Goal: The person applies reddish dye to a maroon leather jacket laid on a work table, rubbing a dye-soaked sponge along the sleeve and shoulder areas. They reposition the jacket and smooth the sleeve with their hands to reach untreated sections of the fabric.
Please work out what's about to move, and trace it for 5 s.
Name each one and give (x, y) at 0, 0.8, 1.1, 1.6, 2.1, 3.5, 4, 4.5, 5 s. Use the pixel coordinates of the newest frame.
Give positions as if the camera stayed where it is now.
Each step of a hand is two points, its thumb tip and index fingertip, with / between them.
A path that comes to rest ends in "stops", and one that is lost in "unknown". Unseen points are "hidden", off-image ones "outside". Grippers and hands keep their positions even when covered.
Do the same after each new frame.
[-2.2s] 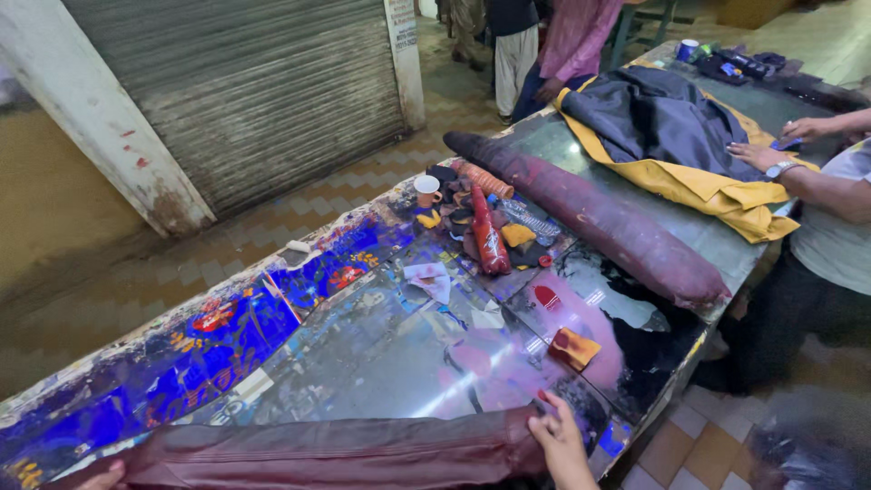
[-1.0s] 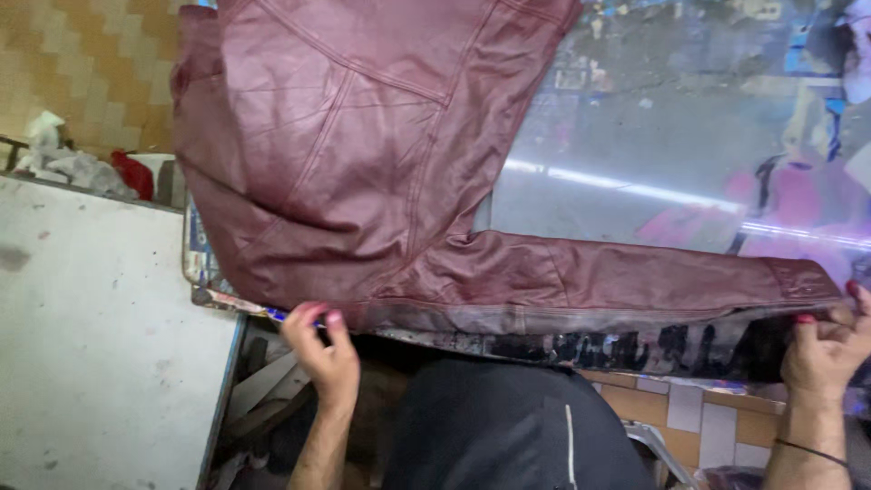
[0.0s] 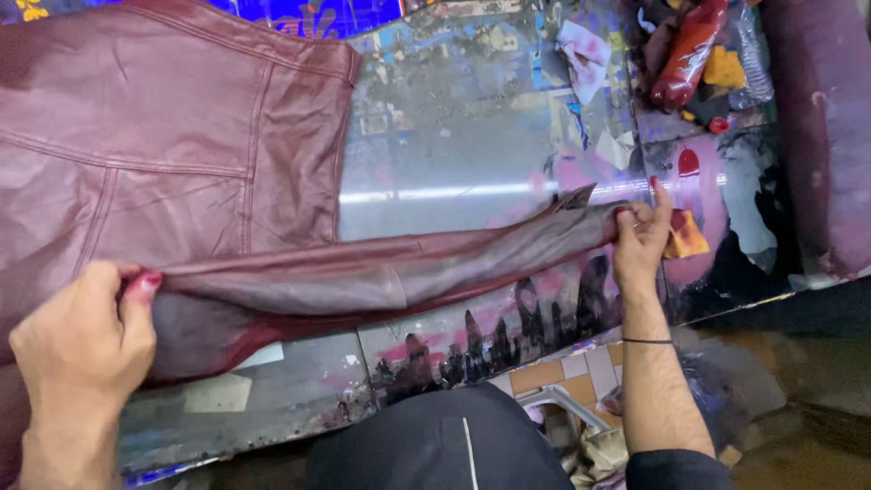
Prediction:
maroon leather jacket: (191, 218) (184, 232) (182, 232) (200, 258) (204, 243) (223, 227) (243, 227) (232, 233) (232, 236)
dye-soaked orange sponge: (683, 235) (683, 235) (683, 235) (683, 235) (683, 235) (671, 223) (664, 235) (596, 158) (564, 150)
left hand: (152, 285)/(133, 292) (179, 365)/(139, 363) (208, 287)/(170, 258) (371, 273)/(371, 248) (539, 205)/(530, 188) (557, 230)/(548, 186) (558, 215)/(550, 187) (591, 226)/(574, 188) (590, 231)/(574, 193)
right hand: (619, 205)/(661, 172) (592, 197)/(623, 168) (594, 185)/(624, 158) (599, 202)/(624, 170) (579, 190)/(611, 148) (660, 217)/(687, 197) (669, 242)/(679, 229) (608, 177)/(611, 162) (578, 155)/(575, 147)

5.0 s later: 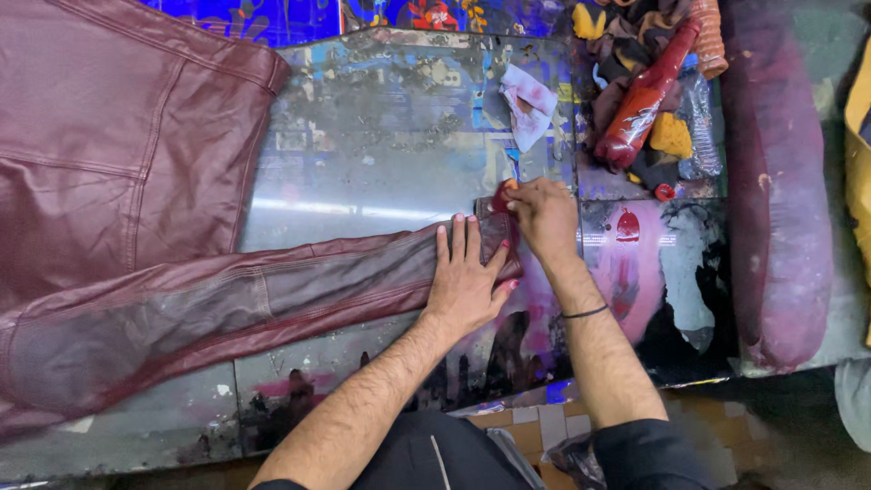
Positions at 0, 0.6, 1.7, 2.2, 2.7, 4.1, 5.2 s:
maroon leather jacket: (98, 242) (94, 242) (91, 247) (91, 245) (91, 247) (94, 250) (116, 245)
dye-soaked orange sponge: (505, 196) (524, 200) (506, 192) (484, 193) (486, 208) (487, 215) (496, 259)
left hand: (513, 286)/(504, 243) (512, 285)/(505, 245) (513, 285)/(507, 240) (512, 284)/(507, 240) (509, 287)/(507, 247) (482, 282)/(460, 204) (476, 295)/(467, 209)
right hand: (513, 204)/(510, 196) (519, 209)/(521, 201) (497, 205)/(491, 197) (489, 201)/(484, 192) (501, 215)/(495, 202) (489, 241)/(473, 226) (507, 274)/(491, 258)

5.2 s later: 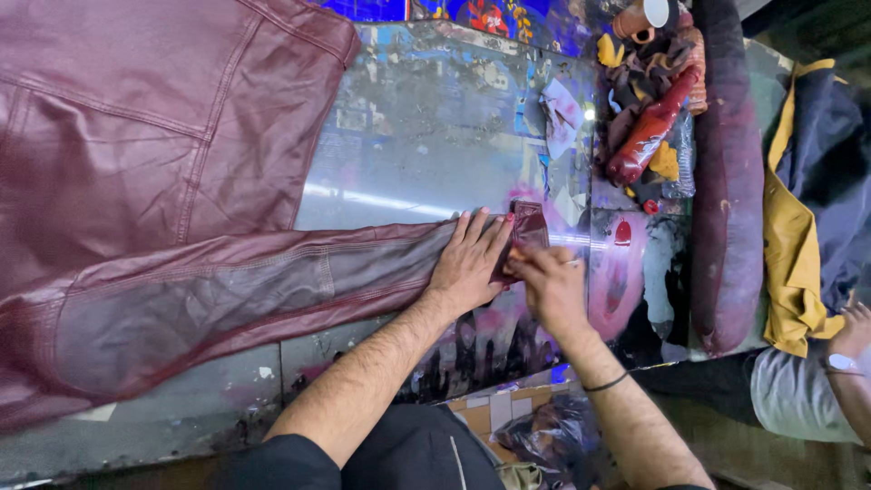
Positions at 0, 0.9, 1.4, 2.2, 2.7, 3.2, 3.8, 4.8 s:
maroon leather jacket: (143, 211) (146, 204) (143, 207) (140, 201) (137, 197) (132, 193) (135, 192) (124, 199)
dye-soaked orange sponge: (517, 256) (520, 257) (527, 250) (525, 244) (531, 244) (541, 263) (530, 261) (502, 217)
left hand: (508, 287)/(514, 209) (509, 285)/(517, 209) (507, 288)/(513, 211) (490, 258)/(513, 204) (463, 262)/(486, 223) (490, 234)/(491, 212) (496, 213)/(495, 202) (478, 258)/(476, 227)
right hand: (533, 270)/(521, 255) (523, 282)/(512, 265) (537, 265)/(531, 251) (528, 261)/(520, 248) (524, 260)/(534, 245) (542, 278)/(555, 265) (549, 258)/(550, 243) (499, 220)/(498, 213)

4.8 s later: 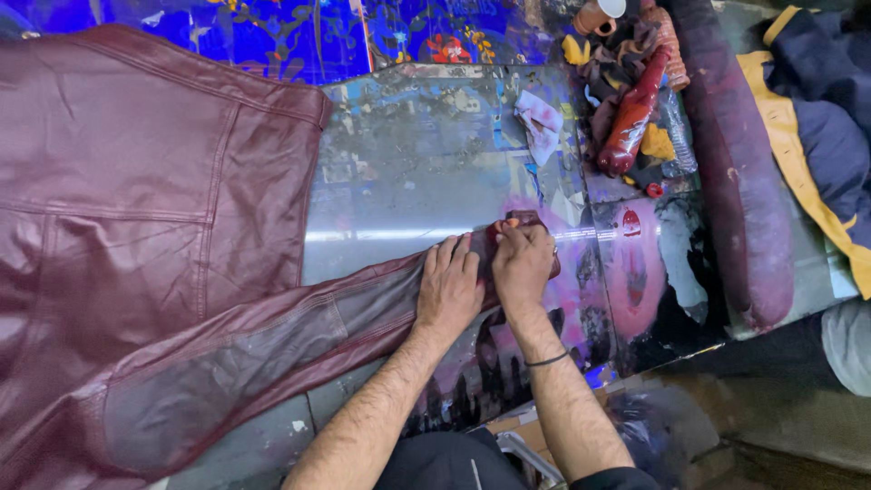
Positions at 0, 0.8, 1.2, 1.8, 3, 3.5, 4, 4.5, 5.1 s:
maroon leather jacket: (150, 290) (150, 288) (147, 290) (146, 296) (167, 287) (169, 291) (197, 280) (289, 253) (422, 255)
dye-soaked orange sponge: (501, 233) (538, 234) (495, 238) (527, 260) (551, 206) (533, 270) (610, 246) (658, 239) (630, 271)
left hand: (484, 277)/(475, 248) (493, 282)/(477, 249) (493, 283)/(479, 240) (487, 285)/(472, 236) (516, 291)/(502, 244) stops
right hand: (498, 236)/(495, 230) (533, 247)/(527, 235) (516, 247)/(506, 236) (541, 266)/(529, 258) (553, 223)/(540, 218) (547, 271)/(535, 270) (619, 266)/(614, 253) (652, 248)/(659, 234) (629, 274)/(623, 264)

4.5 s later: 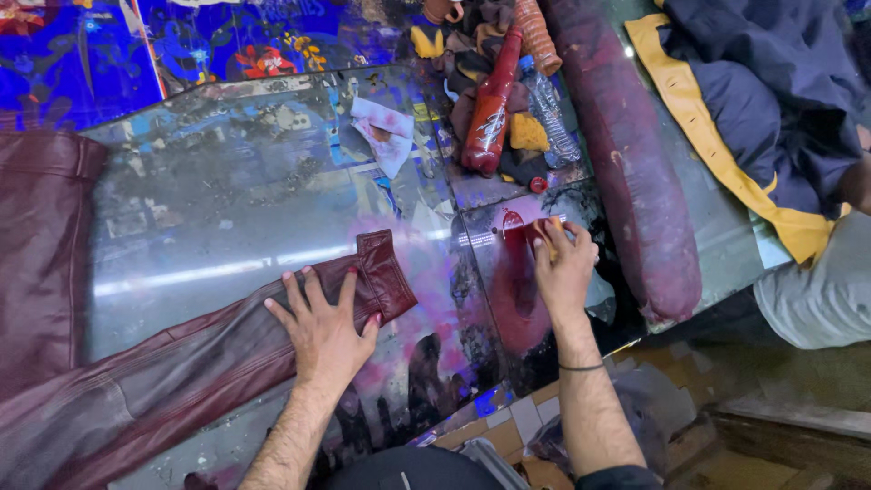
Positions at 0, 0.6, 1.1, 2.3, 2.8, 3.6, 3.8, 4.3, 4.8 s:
maroon leather jacket: (34, 333) (242, 302) (351, 285) outside outside outside stops
dye-soaked orange sponge: (542, 238) (518, 277) (517, 287) (379, 269) (388, 282) (414, 266) (403, 285) (422, 297) (398, 258)
right hand: (537, 249)/(542, 232) (516, 281)/(509, 270) (515, 300)/(514, 286) (390, 268)/(372, 265) (407, 287)/(388, 289) (405, 287)/(404, 273) (406, 304)/(402, 291) (423, 321)/(420, 308) (405, 269)/(397, 260)

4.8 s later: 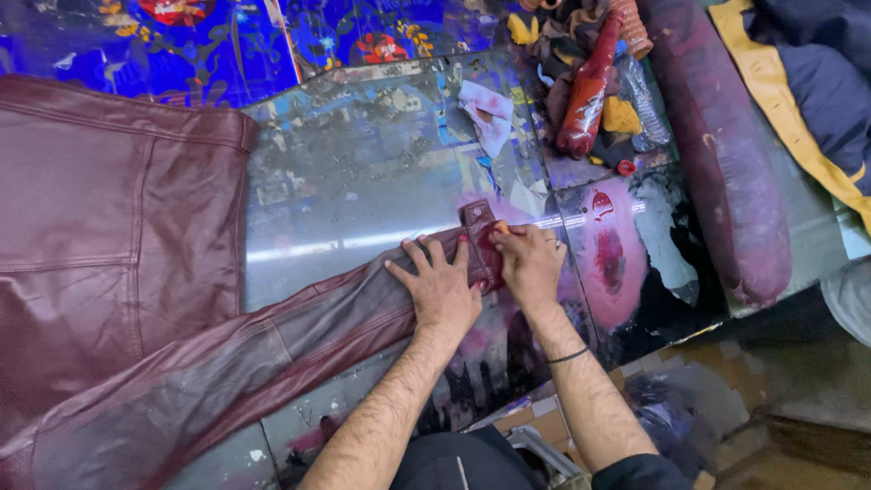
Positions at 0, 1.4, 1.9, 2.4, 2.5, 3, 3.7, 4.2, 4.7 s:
dye-soaked orange sponge: (498, 233) (495, 203) (491, 200) (491, 194) (495, 186) (468, 202) (503, 203) (484, 198) (484, 228)
right hand: (504, 244)/(498, 234) (500, 215)/(492, 209) (502, 215)/(492, 213) (499, 204)/(487, 201) (496, 207)/(484, 203) (478, 210)/(466, 207) (500, 224)/(491, 215) (486, 218)/(477, 209) (497, 239)/(482, 237)

